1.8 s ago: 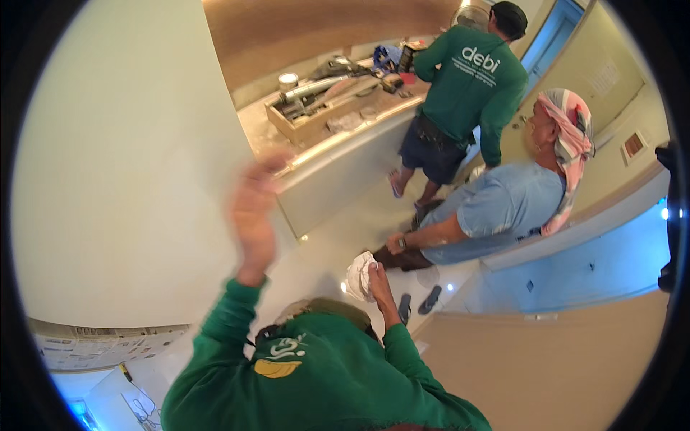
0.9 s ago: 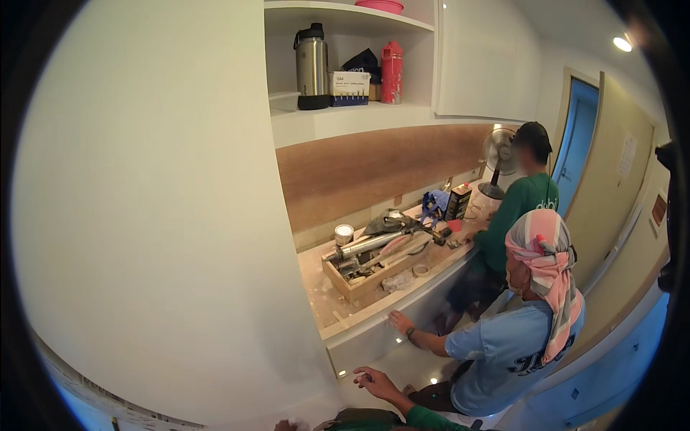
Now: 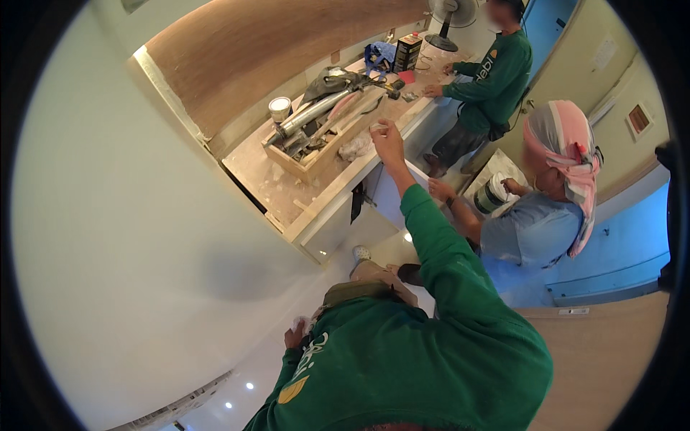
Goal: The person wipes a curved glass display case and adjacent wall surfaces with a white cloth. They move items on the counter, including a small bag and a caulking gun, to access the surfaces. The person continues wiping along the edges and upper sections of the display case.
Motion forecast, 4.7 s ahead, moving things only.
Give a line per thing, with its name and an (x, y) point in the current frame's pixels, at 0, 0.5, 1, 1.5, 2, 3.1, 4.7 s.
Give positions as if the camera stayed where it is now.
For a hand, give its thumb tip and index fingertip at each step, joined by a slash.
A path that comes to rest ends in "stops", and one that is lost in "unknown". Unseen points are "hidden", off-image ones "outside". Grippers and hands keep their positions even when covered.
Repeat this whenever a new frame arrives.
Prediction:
white cloth: (301, 324) hidden hidden hidden hidden hidden (338, 338)
rectangular tin with red cap: (406, 54) (406, 54) (410, 44) (408, 51) (411, 57) (403, 231) (333, 232)
white cabinet door: (329, 231) hidden hidden hidden hidden (334, 225) (339, 256)
left hand: (304, 321)/(299, 329) (308, 299)/(305, 312) (315, 254)/(312, 270) (323, 257)/(321, 270) (328, 314)/(327, 319) (357, 229)/(344, 204) (372, 331)/(368, 327)
right hand: (372, 130)/(380, 121) (396, 68)/(422, 75) (396, 40)/(425, 48) (395, 44)/(421, 47) (405, 35)/(424, 31) (401, 246)/(416, 227) (334, 251)/(342, 232)

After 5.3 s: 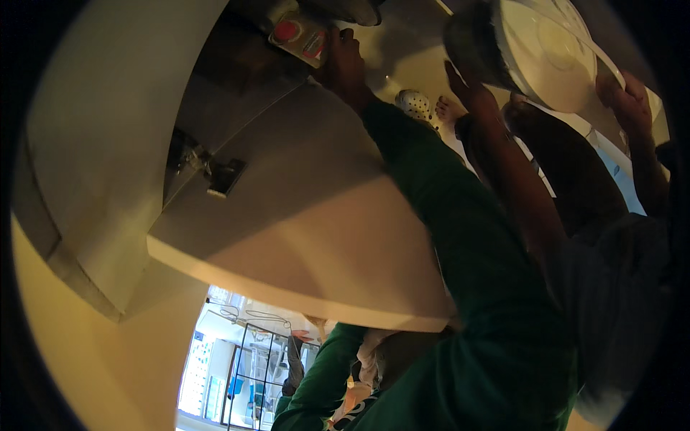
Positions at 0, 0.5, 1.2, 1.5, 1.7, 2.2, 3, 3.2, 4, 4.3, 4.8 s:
white cloth: hidden hidden (363, 296) (389, 257) (349, 250) (300, 258) (303, 274) (308, 268) (306, 298) (313, 397) hidden
rectangular tin with red cap: (301, 38) (264, 24) (279, 44) (279, 44) (279, 44) (279, 44) (279, 44) (279, 44) hidden hidden hidden
left hand: (381, 282)/(376, 273) (395, 291)/(389, 283) (410, 266)/(404, 262) (394, 235)/(381, 228) (345, 228)/(335, 221) (316, 252)/(288, 224) (313, 267)/(301, 253) (321, 260)/(305, 242) (296, 282)/(290, 274) (294, 405)/(290, 358) unknown
right hand: (303, 70)/(330, 30) (271, 42)/(290, 11) (396, 131)/(405, 121) (410, 213)/(410, 194) (392, 265)/(384, 243) outside/(293, 413) unknown

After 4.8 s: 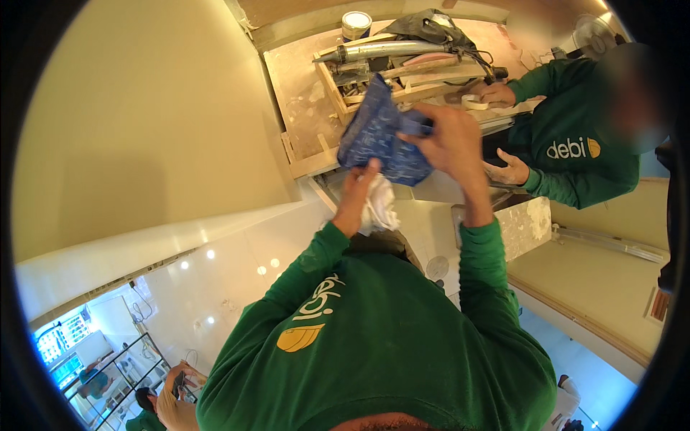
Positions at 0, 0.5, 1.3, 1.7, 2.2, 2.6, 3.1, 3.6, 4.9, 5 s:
white cloth: (379, 205) (323, 180) (298, 169) (301, 166) (289, 172) (297, 162) (348, 182) (341, 199) (312, 221) (315, 217)
blue patterned bag: (383, 138) (307, 101) (314, 113) (353, 82) (332, 93) (334, 86) (334, 126) (324, 120) stops
red scraper: (515, 89) (515, 89) (515, 89) (511, 87) (515, 96) (526, 80) (324, 96) hidden hidden hidden
left hand: (371, 161)/(374, 169) (305, 146)/(296, 134) (267, 144)/(263, 141) (264, 147)/(241, 123) (257, 148)/(249, 150) (250, 126)/(258, 126) (318, 127)/(286, 97) (319, 146)/(286, 111) (289, 178)/(269, 152) (293, 172)/(278, 147)
right hand: (404, 136)/(410, 112) (299, 113)/(304, 107) (504, 68)/(509, 66) (511, 93)/(514, 78) (522, 99)/(522, 91) (530, 78)/(532, 76) (323, 82)/(328, 74) (293, 123)/(301, 116) (380, 93)/(370, 66) (375, 105)/(366, 62)

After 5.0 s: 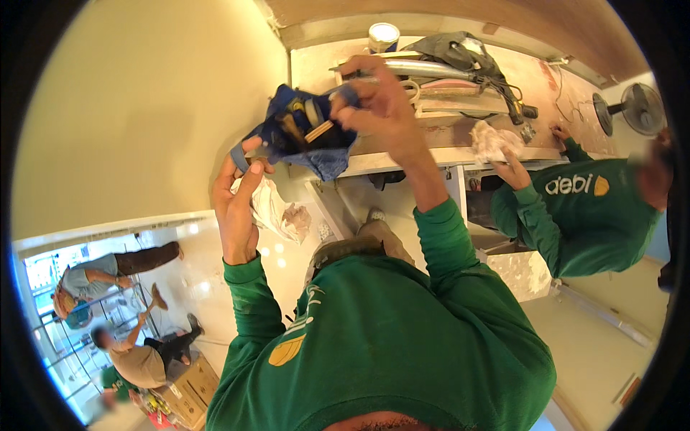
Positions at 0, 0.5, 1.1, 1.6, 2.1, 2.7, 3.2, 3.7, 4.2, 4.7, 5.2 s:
white cloth: (276, 212) (311, 199) (298, 365) (353, 374) (383, 344) (340, 287) (333, 299) (332, 297) (335, 289) stops
blue patterned bag: (307, 131) (282, 110) (349, 273) (370, 297) (399, 278) (388, 269) (385, 259) (385, 184) hidden hidden hidden
left hand: (263, 169)/(259, 144) (287, 136)/(291, 127) (271, 296)/(286, 281) (401, 362)/(391, 351) (410, 331)/(408, 323) (348, 286)/(345, 283) (342, 288)/(337, 289) (340, 285)/(336, 285) (335, 292)/(337, 286) (343, 281)/(341, 280) (348, 277)/(343, 275)
right hand: (341, 119)/(342, 77) (265, 160)/(248, 82) (343, 263)/(391, 194) (391, 304)/(401, 262) (399, 294)/(412, 277) (390, 275)/(389, 278) (386, 266)/(385, 269) (384, 193)/(388, 195) (349, 140)/(360, 137) (335, 143)/(345, 132) (382, 278)/(387, 275)

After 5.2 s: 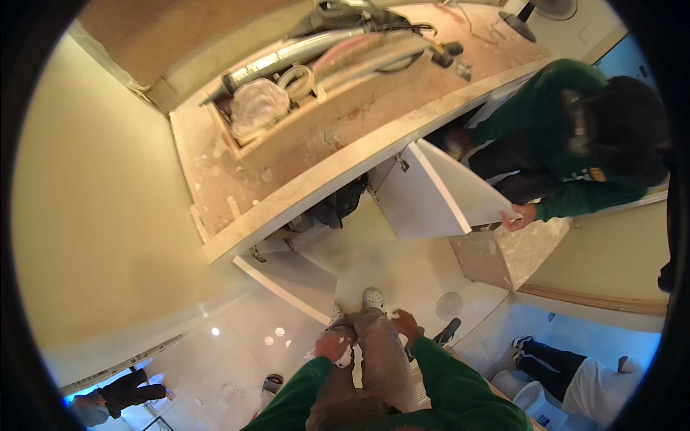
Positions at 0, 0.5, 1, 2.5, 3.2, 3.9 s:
white cloth: (344, 353) (285, 357) (292, 396) hidden hidden hidden
black and yellow cordless drill: (443, 53) (443, 53) (443, 53) (452, 252) (317, 253) (260, 213)
left hand: (350, 338)/(343, 338) (294, 349)/(284, 339) (284, 371)/(284, 381) (280, 352)/(273, 352) (325, 346)/(321, 344) (321, 356)/(319, 354)
right hand: (389, 318)/(392, 312) (393, 309)/(396, 298) (448, 16)/(452, 13) (424, 257)/(431, 237) (334, 265)/(333, 244) (264, 224)/(268, 216)

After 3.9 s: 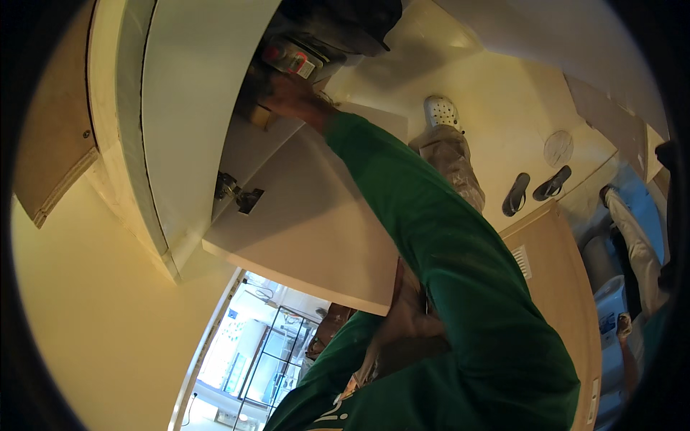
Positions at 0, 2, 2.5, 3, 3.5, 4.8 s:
white cloth: hidden (361, 237) (395, 242) (428, 255) hidden (557, 389)
left hand: (402, 265)/(399, 260) (362, 229)/(355, 221) (382, 222)/(378, 219) (415, 237)/(407, 232) (432, 245)/(424, 241) outside/(517, 405)
right hand: (264, 103)/(265, 87) (555, 187)/(554, 173) (598, 143)/(595, 135) (589, 147)/(581, 138) (600, 135)/(590, 123) unknown

